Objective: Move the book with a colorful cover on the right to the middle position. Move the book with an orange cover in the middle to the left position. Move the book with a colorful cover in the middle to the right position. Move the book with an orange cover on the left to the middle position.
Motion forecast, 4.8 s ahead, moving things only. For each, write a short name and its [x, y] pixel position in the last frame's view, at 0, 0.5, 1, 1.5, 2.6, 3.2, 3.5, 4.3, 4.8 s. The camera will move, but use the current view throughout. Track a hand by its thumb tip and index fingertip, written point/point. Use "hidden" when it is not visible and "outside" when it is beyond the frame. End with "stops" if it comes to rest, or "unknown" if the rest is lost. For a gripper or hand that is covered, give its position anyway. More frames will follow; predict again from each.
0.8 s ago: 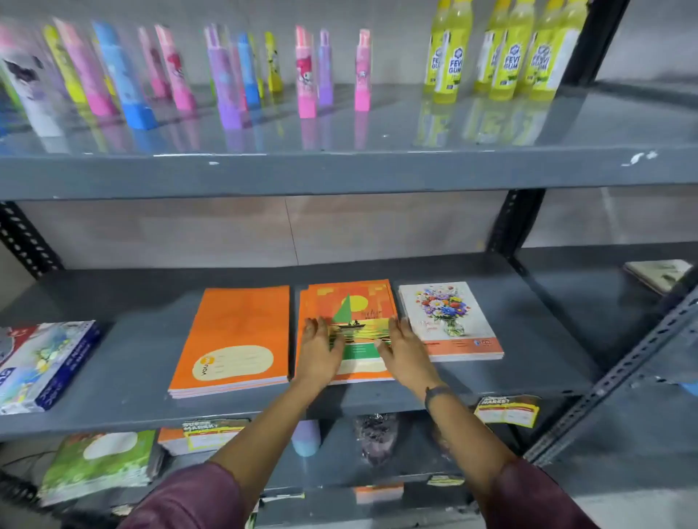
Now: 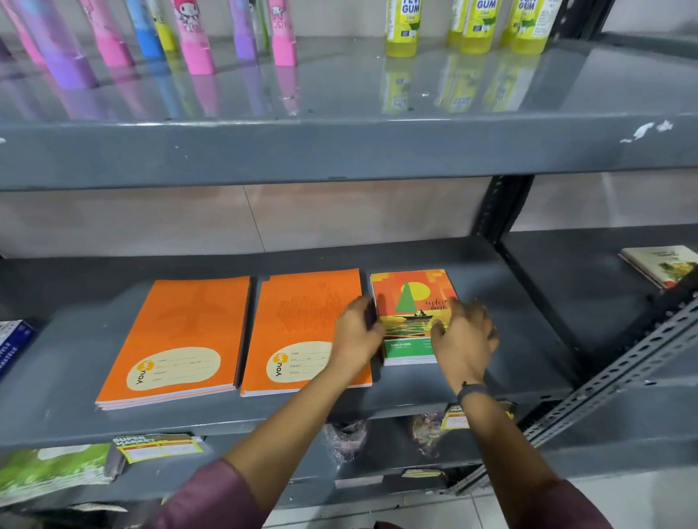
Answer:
orange notebook: [305, 329] [310, 324] [237, 309] [175, 337] [228, 303] stops
sailboat cover notebook: hidden hidden [331, 336] [302, 333] [411, 315] [417, 313] stops
orange notebook: hidden hidden [289, 286] [289, 286] [289, 286] [313, 320] [295, 310] [159, 341] [159, 341]
sailboat cover notebook: hidden hidden hidden hidden hidden hidden [309, 377] [293, 334] [299, 320]
left hand: [380, 324]/[374, 301] [287, 337]/[285, 335] [177, 335]/[180, 313] [162, 333]/[166, 307] [357, 322]/[355, 305] [286, 319]/[276, 316] [264, 310]/[259, 297] [240, 331]/[248, 314] [267, 317]/[273, 313]
right hand: [439, 323]/[450, 304] [336, 335]/[347, 313] [289, 326]/[278, 287] [272, 320]/[281, 296] [439, 321]/[450, 312] [321, 349]/[328, 317] [308, 329]/[325, 308] [316, 343]/[338, 328] [296, 322]/[315, 302]

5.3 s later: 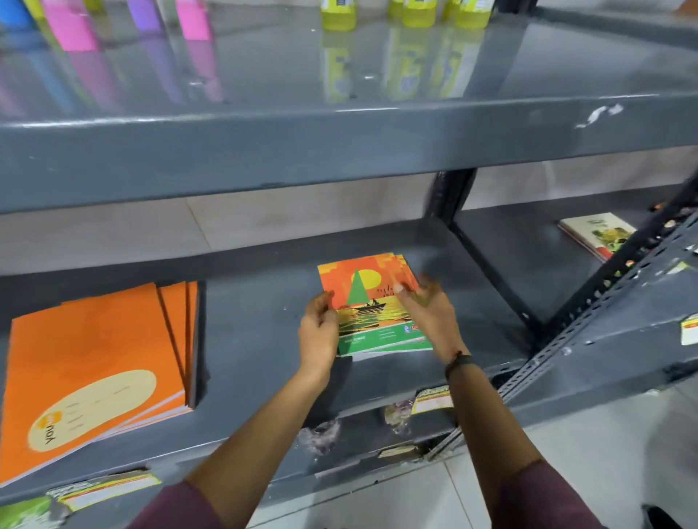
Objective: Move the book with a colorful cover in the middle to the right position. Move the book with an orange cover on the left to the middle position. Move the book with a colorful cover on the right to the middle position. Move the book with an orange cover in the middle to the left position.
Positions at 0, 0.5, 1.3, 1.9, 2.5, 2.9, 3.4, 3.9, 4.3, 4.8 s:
orange notebook: [89, 371] [89, 371] [89, 371] [89, 371] [127, 353] [113, 355] [117, 356] [119, 357] [171, 347] [171, 348]
sailboat cover notebook: [369, 302] [386, 299] stops
left hand: [328, 311]/[332, 301] [355, 275]/[367, 287] [378, 355]/[352, 311] outside/[13, 375] [8, 327]/[82, 344] [57, 466]/[50, 402] [68, 446]/[55, 405] [46, 404]/[60, 382] [110, 387]/[123, 374] [302, 328]/[302, 322]
right hand: [402, 279]/[414, 275] [412, 268]/[392, 280] [417, 349]/[417, 319] [241, 312]/[240, 319] [187, 314]/[166, 336] [141, 444]/[193, 357] [161, 428]/[186, 382] [165, 387]/[171, 366] [215, 375]/[223, 357] [409, 292]/[421, 304]

